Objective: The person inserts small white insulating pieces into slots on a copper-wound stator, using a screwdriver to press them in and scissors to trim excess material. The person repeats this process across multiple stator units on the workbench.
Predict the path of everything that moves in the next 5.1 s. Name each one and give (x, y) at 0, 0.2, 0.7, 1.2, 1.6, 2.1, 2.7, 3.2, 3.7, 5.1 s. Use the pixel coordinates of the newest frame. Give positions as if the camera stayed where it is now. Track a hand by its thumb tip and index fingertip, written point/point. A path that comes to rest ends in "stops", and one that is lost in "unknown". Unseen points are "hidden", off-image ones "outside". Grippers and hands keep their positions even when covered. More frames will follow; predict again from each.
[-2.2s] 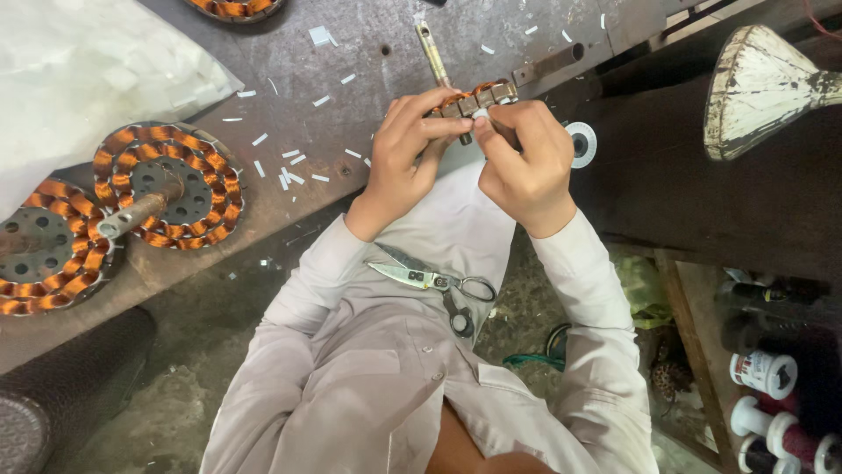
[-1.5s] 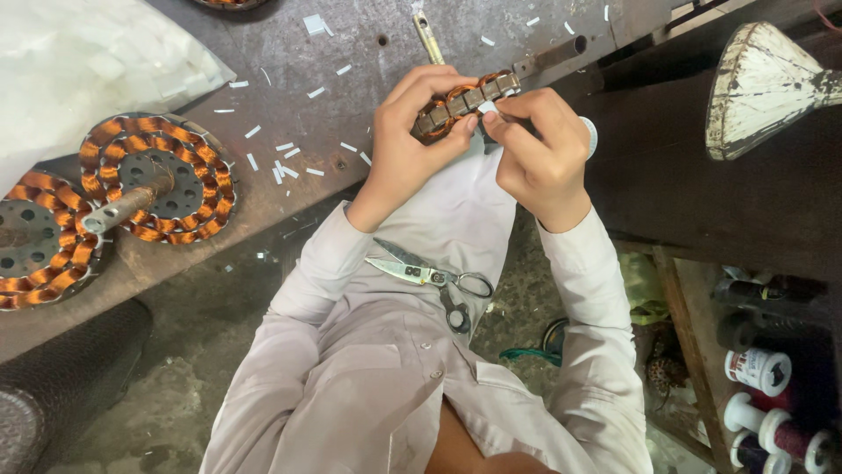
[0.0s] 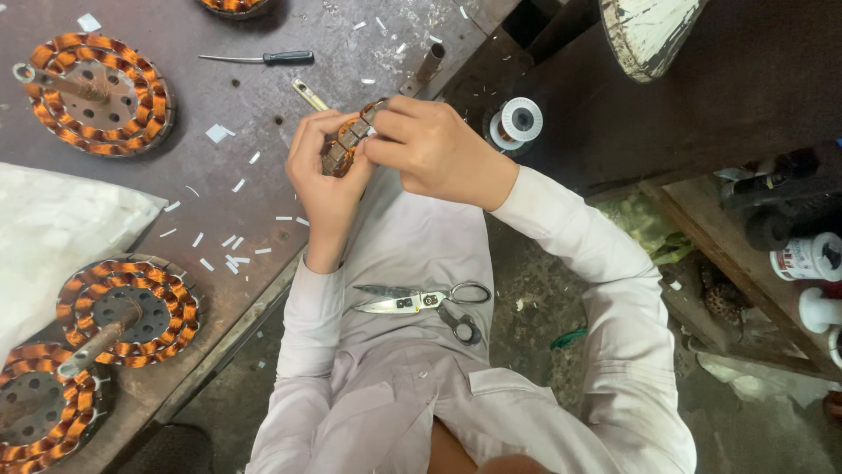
copper-wound stator with shaft: (353, 136) (345, 148) (348, 139) (360, 135) (359, 134) (356, 141) (330, 174) (321, 153) (320, 152) (305, 154)
small white insulating piece: (371, 132) hidden hidden hidden (382, 126) (373, 135) (350, 172) (332, 149) (335, 144) (317, 143)
left hand: (368, 146)/(354, 121) (373, 149)/(354, 121) (368, 138)/(356, 121) (382, 140)/(366, 121) (377, 135)/(365, 119) (364, 147)/(354, 122) (342, 183)/(321, 154) (331, 168)/(305, 136) (331, 162)/(310, 133) (322, 165)/(297, 138)
right hand: (396, 153)/(379, 151) (381, 163)/(376, 160) (389, 154)/(379, 148) (391, 158)/(386, 149) (390, 151)/(383, 143) (393, 143)/(392, 114) (349, 179)/(334, 137) (361, 160)/(346, 144) (357, 156)/(338, 145) (340, 153)/(328, 149)

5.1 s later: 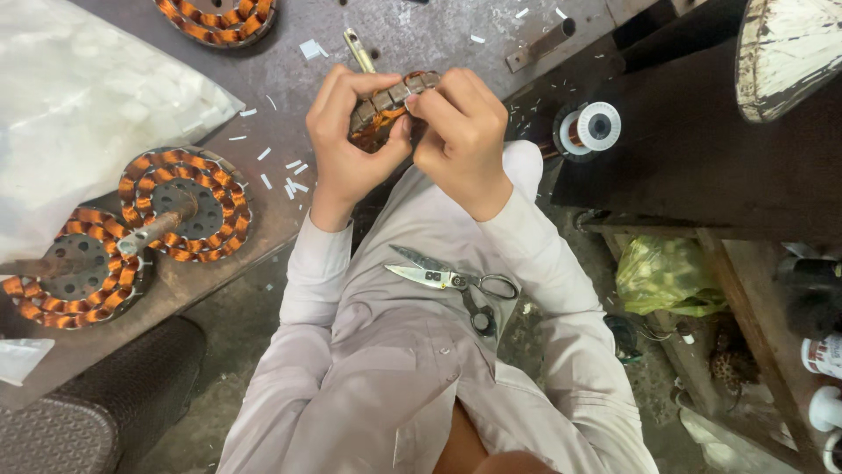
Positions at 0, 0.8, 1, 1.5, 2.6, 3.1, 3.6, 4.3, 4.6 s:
copper-wound stator with shaft: (392, 105) (397, 148) (394, 146) (397, 143) (405, 100) (397, 94) (407, 93) (408, 111) (407, 113)
black-handled screwdriver: outside outside outside outside outside outside outside (576, 119) (525, 157)
small white insulating piece: (409, 97) (407, 177) (409, 177) (409, 172) (419, 93) hidden hidden hidden hidden
left hand: (403, 121)/(389, 85) (417, 181)/(385, 151) (422, 187)/(390, 156) (424, 187)/(395, 155) (407, 120)/(375, 76) (393, 91)/(374, 73) (393, 98)/(376, 84) (407, 118)/(381, 82) (412, 125)/(389, 90)
right hand: (427, 115)/(420, 108) (392, 198)/(413, 129) (396, 201)/(415, 130) (404, 200)/(424, 138) (405, 109)/(440, 60) (401, 92)/(413, 52) outside (616, 111)/(607, 91) (572, 173)/(545, 129)

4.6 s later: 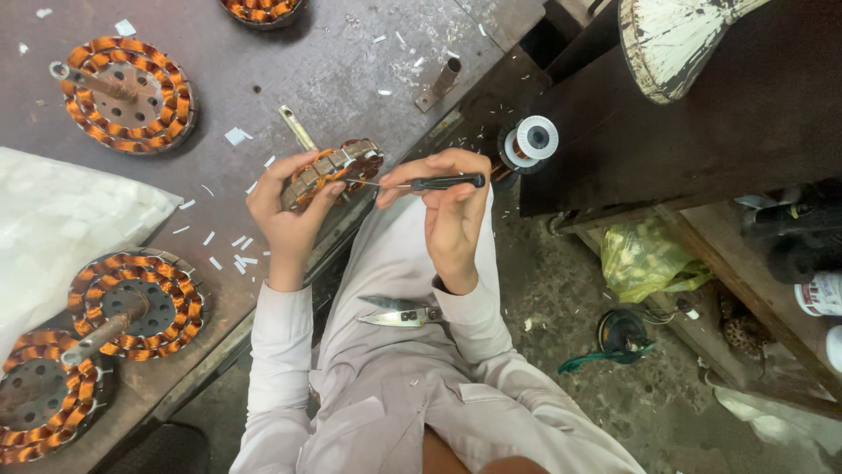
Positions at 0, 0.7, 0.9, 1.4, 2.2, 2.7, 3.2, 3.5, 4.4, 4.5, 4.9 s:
copper-wound stator with shaft: (333, 172) (328, 174) (336, 179) (336, 175) (335, 173) (336, 177) (318, 179) (308, 188) (321, 180) (327, 177) (333, 173)
black-handled screwdriver: (416, 184) (417, 153) (416, 153) (397, 154) (375, 201) (383, 213) (358, 192) (336, 168) (373, 172) (385, 182) (389, 82)
right hand: (467, 188)/(438, 157) (416, 150)/(431, 110) (414, 150)/(427, 117) (406, 146)/(416, 115) (392, 214)/(376, 189) (412, 216)/(387, 193) (348, 209)/(338, 195) (333, 186)/(331, 181) (368, 190)/(353, 183) (394, 195)/(369, 180) (389, 30)/(372, 59)

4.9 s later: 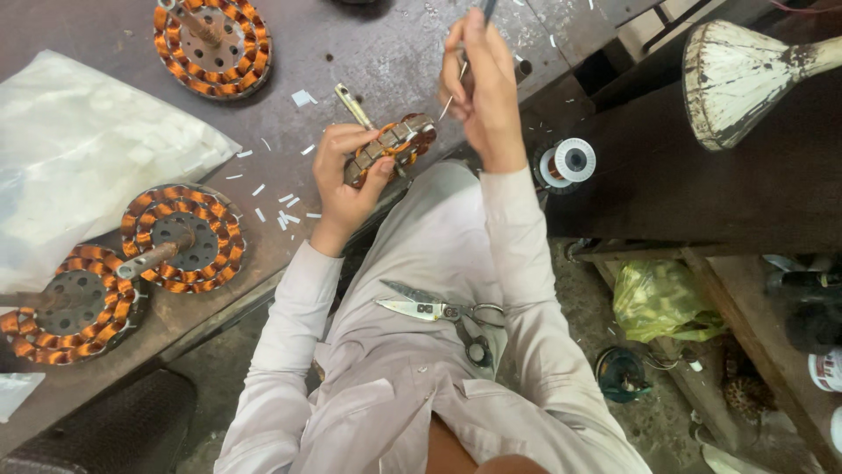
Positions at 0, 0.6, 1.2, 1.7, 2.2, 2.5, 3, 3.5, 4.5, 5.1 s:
black-handled screwdriver: (466, 66) hidden hidden hidden hidden (403, 73) stops
small white insulating piece: (301, 97) (301, 97) (315, 89) (327, 82) (352, 105) (370, 121) (405, 153) (397, 160) (400, 152) hidden
right hand: (476, 15)/(452, 42) (327, 78)/(323, 55) (308, 104)/(299, 86) (341, 88)/(315, 81) (319, 66)/(313, 60) (417, 60)/(415, 45) (425, 153)/(414, 149) (412, 166)/(407, 164) (398, 178)/(397, 172) (415, 178)/(407, 169)

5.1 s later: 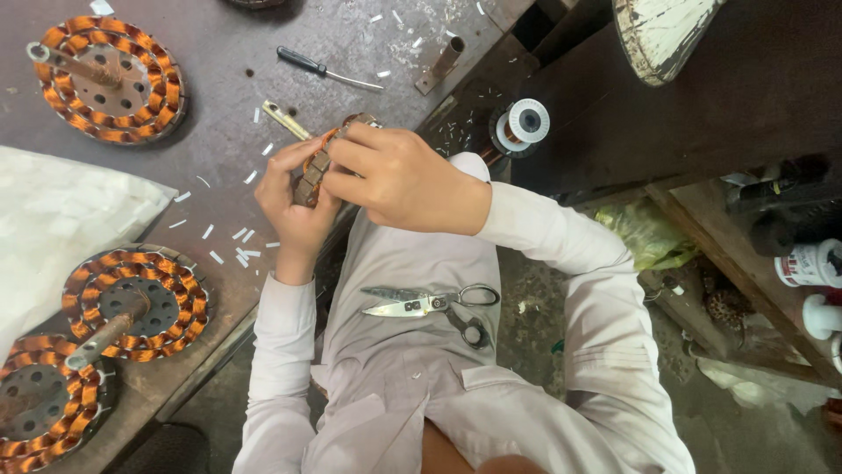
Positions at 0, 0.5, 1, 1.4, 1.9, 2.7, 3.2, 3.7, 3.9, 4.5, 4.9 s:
copper-wound stator with shaft: (324, 161) (325, 176) (321, 191) (352, 219) (362, 207) (302, 154) (304, 150) (274, 157) stops
small white insulating piece: hidden hidden (326, 195) (352, 214) (366, 208) hidden hidden hidden hidden hidden hidden
left hand: (338, 172)/(314, 146) (355, 183)/(318, 148) (340, 191)/(305, 172) (360, 214)/(339, 200) (380, 212)/(356, 200) (280, 120)/(272, 118) (278, 140)/(246, 124) (246, 151)/(212, 138) (256, 167)/(211, 153) outside (269, 262)/(267, 272)
right hand: (354, 189)/(341, 182) (354, 181)/(340, 165) (339, 219)/(322, 155) (359, 237)/(353, 189) (375, 233)/(365, 184) (285, 119)/(289, 103) (322, 154)/(334, 104) (429, 228)/(428, 226) (413, 239)/(413, 235) (400, 254)/(400, 251) (398, 248)/(399, 247)

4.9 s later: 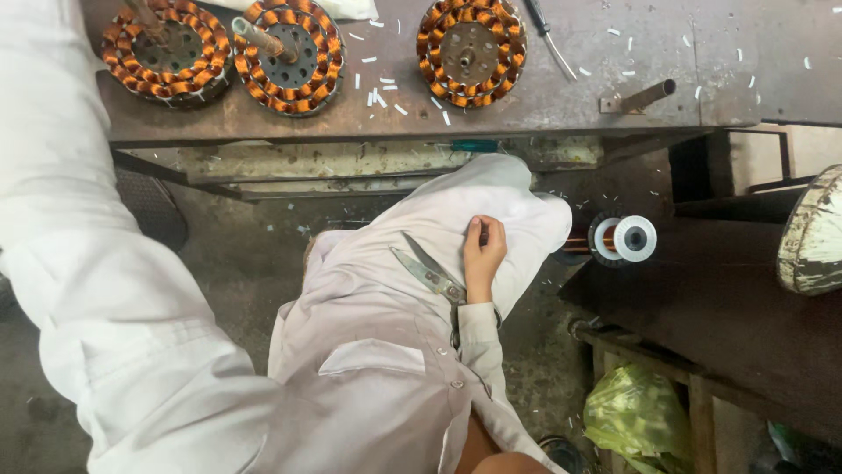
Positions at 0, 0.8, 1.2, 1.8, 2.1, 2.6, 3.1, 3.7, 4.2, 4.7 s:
metal scissors: (450, 290) (450, 290) (450, 290) (450, 290) (450, 290) (478, 282) (474, 286) (442, 240) (451, 239) (462, 234)
small white insulating piece: hidden hidden hidden hidden hidden hidden (601, 41) (475, 163) (480, 164) (477, 171)
left hand: (373, 138)/(366, 142) (470, 212)/(472, 217) (459, 228)/(457, 233) (372, 55)/(362, 63) (591, 95)/(573, 82) (604, 55)/(597, 36) (593, 102)/(609, 99) (472, 168)/(478, 154) (470, 166)/(473, 156) (475, 180)/(476, 166)
right hand: (474, 212)/(474, 214) (483, 213)/(484, 214) (495, 227)/(496, 227) (492, 217)/(492, 219) (476, 250)/(478, 248) (484, 314)/(501, 283) (470, 319)/(489, 321) (420, 256)/(440, 258) (428, 256)/(447, 255) (439, 255)/(460, 265)

